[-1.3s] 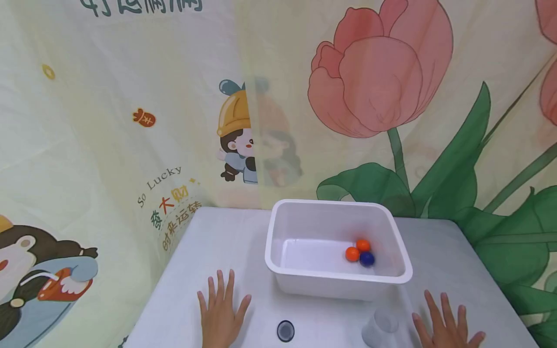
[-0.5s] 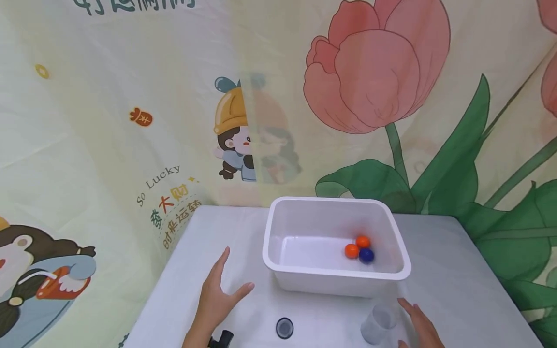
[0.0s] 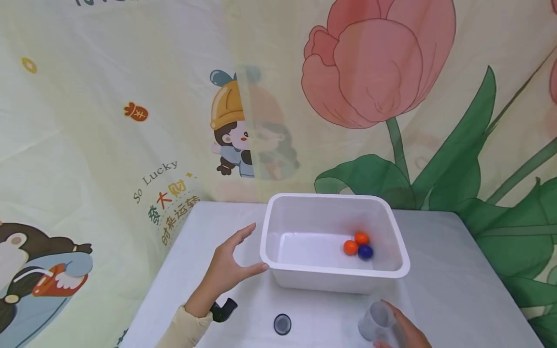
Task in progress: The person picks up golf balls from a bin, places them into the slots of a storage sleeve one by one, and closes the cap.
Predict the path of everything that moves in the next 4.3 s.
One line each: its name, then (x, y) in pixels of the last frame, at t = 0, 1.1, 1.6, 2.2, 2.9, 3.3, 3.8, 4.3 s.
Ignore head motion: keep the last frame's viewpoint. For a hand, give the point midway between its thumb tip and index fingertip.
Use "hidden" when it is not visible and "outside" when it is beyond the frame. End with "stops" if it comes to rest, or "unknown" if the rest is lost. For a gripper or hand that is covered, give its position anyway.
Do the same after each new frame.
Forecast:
clear plastic storage sleeve: (376, 322) (376, 322) (378, 321) (393, 318) (409, 303) (421, 292) (425, 275) (422, 259)
left hand: (259, 245) (300, 219) (316, 215) (327, 218) (336, 225) (340, 229) (345, 231) (349, 236)
right hand: (375, 323) (367, 327) (370, 326) (387, 325) (408, 313) (421, 301) (426, 282) (424, 266)

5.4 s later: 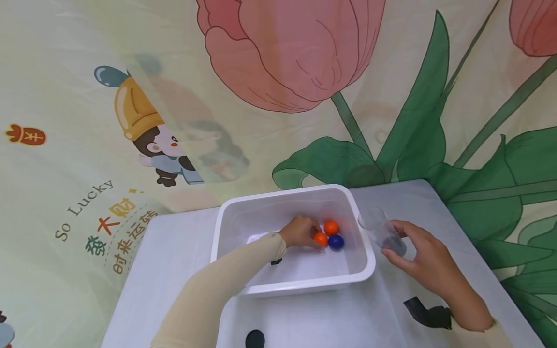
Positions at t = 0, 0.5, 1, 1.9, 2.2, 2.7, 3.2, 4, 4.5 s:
orange golf ball: (320, 240) (318, 237) (320, 220) (345, 215) (371, 230) (405, 250) (408, 255) (412, 257) (417, 260)
blue golf ball: (336, 243) (336, 243) (336, 243) (336, 243) (336, 243) (336, 243) (336, 243) (337, 253) (335, 256)
clear plastic storage sleeve: (382, 233) (381, 232) (382, 232) (379, 232) (380, 234) (390, 236) (392, 240) (396, 242) (400, 244)
left hand: (320, 243) (318, 239) (321, 223) (345, 217) (343, 215) (332, 217) (331, 240) (337, 258) (336, 261)
right hand: (386, 241) (384, 240) (383, 240) (378, 242) (381, 243) (394, 245) (398, 249) (402, 252) (405, 254)

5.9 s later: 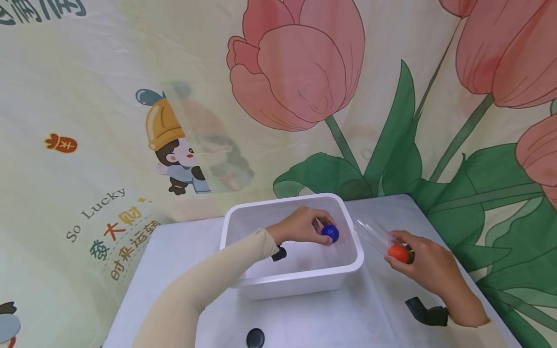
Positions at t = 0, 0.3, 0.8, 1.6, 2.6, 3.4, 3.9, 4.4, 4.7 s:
blue golf ball: (330, 234) (332, 230) (334, 223) (346, 220) (377, 242) stops
left hand: (331, 236) (332, 231) (336, 223) (346, 219) (345, 224) (332, 225) (329, 229) (324, 233) (323, 233)

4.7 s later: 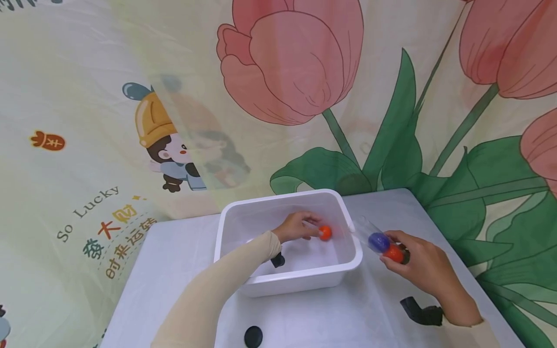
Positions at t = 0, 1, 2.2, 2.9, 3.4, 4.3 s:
orange golf ball: (325, 232) (325, 232) (327, 243) (326, 237) (324, 234) (322, 228)
left hand: (321, 230) (324, 235) (326, 245) (326, 238) (325, 236) (324, 228)

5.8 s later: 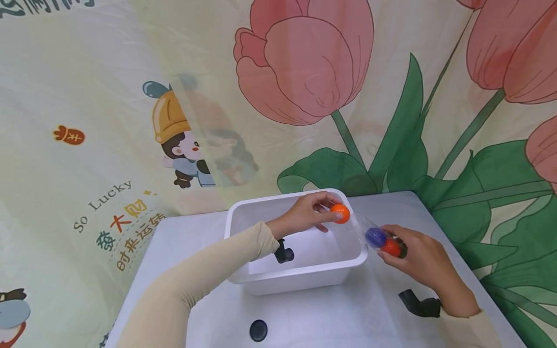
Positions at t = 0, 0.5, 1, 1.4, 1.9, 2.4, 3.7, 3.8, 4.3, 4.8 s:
orange golf ball: (390, 248) (389, 247) (388, 248) (387, 249) (384, 256) (383, 264) hidden hidden hidden hidden
blue golf ball: (376, 238) (375, 237) (374, 236) (374, 238) (377, 245) (377, 252) hidden hidden hidden hidden
orange golf ball: (340, 214) (346, 216) (359, 223) (360, 224) (367, 229) (371, 236) (365, 275) (361, 277) (342, 290) (324, 296)
clear plastic storage sleeve: (377, 237) (375, 236) (375, 235) (374, 237) (375, 242) (375, 248) (362, 282) (358, 286) (337, 297) (320, 302)
left hand: (340, 213) (346, 215) (348, 217) (338, 217) (323, 224) (287, 226) (208, 281) (211, 283) (238, 301) (249, 310)
right hand: (380, 245) (379, 244) (378, 243) (377, 245) (376, 250) (375, 257) (360, 288) (355, 290) (332, 300) (314, 307)

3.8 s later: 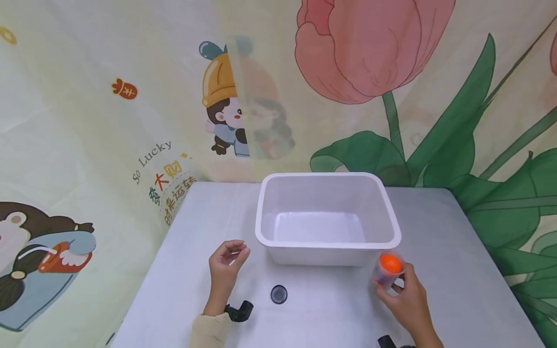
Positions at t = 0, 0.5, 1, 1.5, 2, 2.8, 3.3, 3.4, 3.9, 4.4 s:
orange golf ball: (390, 264) (368, 274) (348, 276) (332, 278) (327, 278) (328, 276) (328, 275) (328, 275) (329, 275) hidden
clear plastic storage sleeve: (386, 272) (362, 280) (344, 281) (329, 284) stops
round black cap: (278, 294) (278, 294) (278, 294) (278, 294) (279, 292) (300, 276) (308, 273) (308, 272) (318, 271) (329, 274)
left hand: (244, 248) (266, 268) (275, 278) (280, 293) (278, 297) (300, 278) (308, 275) (308, 273) (319, 274) (334, 275)
right hand: (383, 275) (357, 281) (338, 285) (324, 287) (320, 287) (330, 283) (330, 279) (330, 279) (334, 278) (344, 272)

